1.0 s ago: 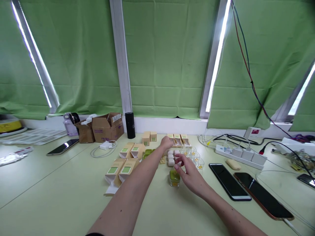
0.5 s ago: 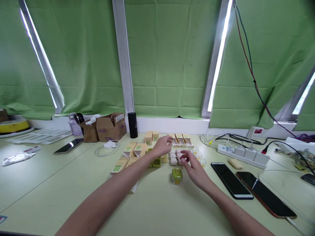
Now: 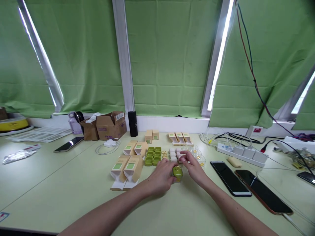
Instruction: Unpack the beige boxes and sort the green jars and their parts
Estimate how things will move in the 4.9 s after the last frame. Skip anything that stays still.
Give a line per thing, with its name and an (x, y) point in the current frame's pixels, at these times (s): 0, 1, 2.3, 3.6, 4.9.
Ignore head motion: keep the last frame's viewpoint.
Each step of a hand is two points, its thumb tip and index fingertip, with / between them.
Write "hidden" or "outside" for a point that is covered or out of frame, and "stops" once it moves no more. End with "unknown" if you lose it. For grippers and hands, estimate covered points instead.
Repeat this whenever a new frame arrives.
green jar lid: (178, 171) (174, 157) (173, 163) (159, 154) (160, 154)
clear plastic jar: (178, 178) (176, 161) (177, 163) (173, 156) (201, 171)
left hand: (176, 180)/(180, 169) (168, 155)/(170, 155) (170, 162)/(171, 164) (158, 148)/(156, 151) (161, 150)/(158, 153)
right hand: (181, 157)/(180, 155) (180, 159)/(174, 160) (177, 170)/(176, 156) (181, 164)/(178, 159) (212, 172)/(208, 171)

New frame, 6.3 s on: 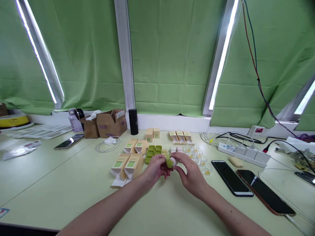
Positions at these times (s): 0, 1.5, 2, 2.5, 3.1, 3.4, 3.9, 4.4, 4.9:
green jar lid: (169, 163) (169, 150) (171, 152) (168, 157) (167, 156) (166, 156) (166, 156) stops
pale pink sponge puff: (173, 161) (171, 154) (171, 156) (172, 157) (171, 158) (171, 157) (171, 157) (174, 156) (182, 148)
left hand: (170, 161)/(166, 162) (168, 154)/(168, 148) (169, 154)/(170, 149) (169, 156)/(172, 151) (170, 158)/(171, 151) (169, 157)/(172, 151) (169, 155)/(172, 151) (174, 160)/(172, 152) (168, 157)/(166, 148)
right hand: (177, 166)/(171, 157) (173, 157)/(170, 150) (174, 160)/(172, 150) (175, 161)/(169, 154) (174, 161)/(168, 154) (175, 161)/(168, 154) (174, 160)/(168, 153) (175, 157)/(172, 154) (187, 146)/(179, 147)

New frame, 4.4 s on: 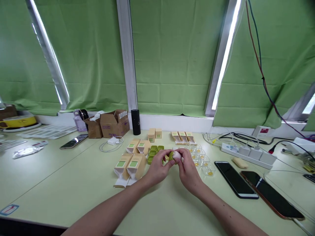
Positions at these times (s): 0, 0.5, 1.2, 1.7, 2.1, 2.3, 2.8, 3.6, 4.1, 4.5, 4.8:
green jar lid: (171, 156) (170, 154) (165, 150) (165, 149) (166, 150) (166, 150) (166, 150) (167, 151) (170, 149) (174, 153) (175, 155)
pale pink sponge puff: (177, 156) (184, 148) (182, 152) (186, 155) (186, 164) (186, 164) (185, 164) hidden hidden hidden hidden
left hand: (176, 160)/(175, 152) (170, 156)/(169, 148) (164, 152)/(163, 144) (164, 151)/(162, 143) (165, 152)/(164, 144) (166, 152)/(164, 144) (166, 153)/(164, 145) (169, 156)/(165, 146) (168, 151)/(167, 150) (170, 152)/(176, 158) (172, 155)/(170, 149)
right hand: (178, 157)/(175, 154) (189, 146)/(182, 147) (180, 156)/(182, 144) (191, 159)/(186, 153) (192, 166)/(186, 164) (192, 166)/(185, 165) (192, 166)/(184, 162) (182, 155)/(179, 151) (173, 158)/(174, 147) (176, 159)/(176, 149) (176, 161)/(178, 150)

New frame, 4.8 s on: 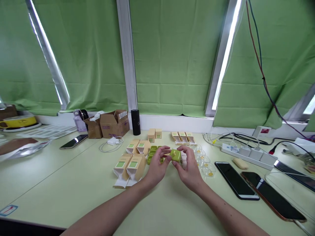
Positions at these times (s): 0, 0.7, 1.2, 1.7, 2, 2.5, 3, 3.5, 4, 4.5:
small yellow ring clip: (175, 153) (170, 157) (169, 157) (169, 158) (168, 159) (168, 157) (171, 157) (173, 157) hidden hidden
left hand: (172, 155)/(170, 150) (171, 159)/(172, 156) (170, 159)/(171, 158) (170, 159)/(170, 160) (171, 159)/(170, 160) (172, 159)/(170, 159) (172, 159)/(171, 152) (173, 162)/(173, 151) (173, 162)/(172, 152) (173, 165)/(176, 156)
right hand: (176, 162)/(178, 151) (176, 163)/(176, 153) (176, 165)/(174, 154) (175, 166)/(173, 155) (175, 166)/(173, 155) (174, 165)/(172, 153) (174, 160)/(176, 147) (177, 162)/(176, 150) (179, 162)/(174, 152) (179, 160)/(175, 162)

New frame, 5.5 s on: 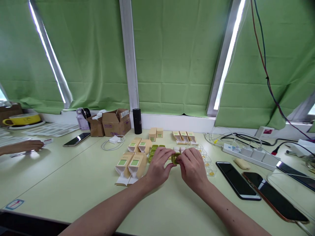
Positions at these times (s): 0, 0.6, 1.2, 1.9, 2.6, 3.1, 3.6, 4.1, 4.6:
green jar lid: (175, 158) (175, 157) (175, 157) (168, 150) (162, 144) (162, 144) (163, 145) (159, 135) (160, 163)
left hand: (174, 162)/(177, 153) (173, 161)/(176, 152) (173, 160)/(176, 152) (165, 154)/(166, 146) (161, 149)/(159, 141) (162, 147)/(160, 142) (160, 146)/(163, 149) (160, 138)/(159, 143) (158, 166)/(158, 173)
right hand: (181, 157)/(179, 162) (180, 158)/(179, 162) (180, 158)/(179, 162) (179, 159)/(177, 163) (172, 162)/(172, 164) (167, 176)/(168, 176) (166, 184)/(167, 182) stops

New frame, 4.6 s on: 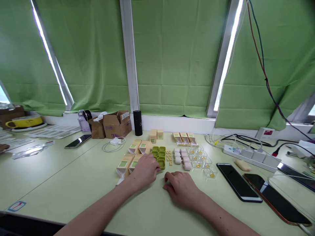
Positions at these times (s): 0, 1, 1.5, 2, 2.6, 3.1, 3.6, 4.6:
closed beige box with green label: (160, 134) (160, 134) (160, 134) (160, 134) (160, 134) (164, 135) (166, 137) (180, 171)
left hand: (158, 168)/(158, 175) (158, 171)/(156, 178) (156, 158)/(156, 162) (155, 136)/(155, 133) (160, 138)/(160, 130) (163, 138)/(162, 132) (166, 136)/(164, 132) (172, 175)/(175, 165)
right hand: (168, 186)/(167, 184) (168, 186)/(168, 183) (168, 187)/(168, 184) (168, 187)/(167, 183) (167, 188)/(167, 183) (167, 188)/(167, 183) (170, 180)/(169, 174) (187, 162)/(184, 156)

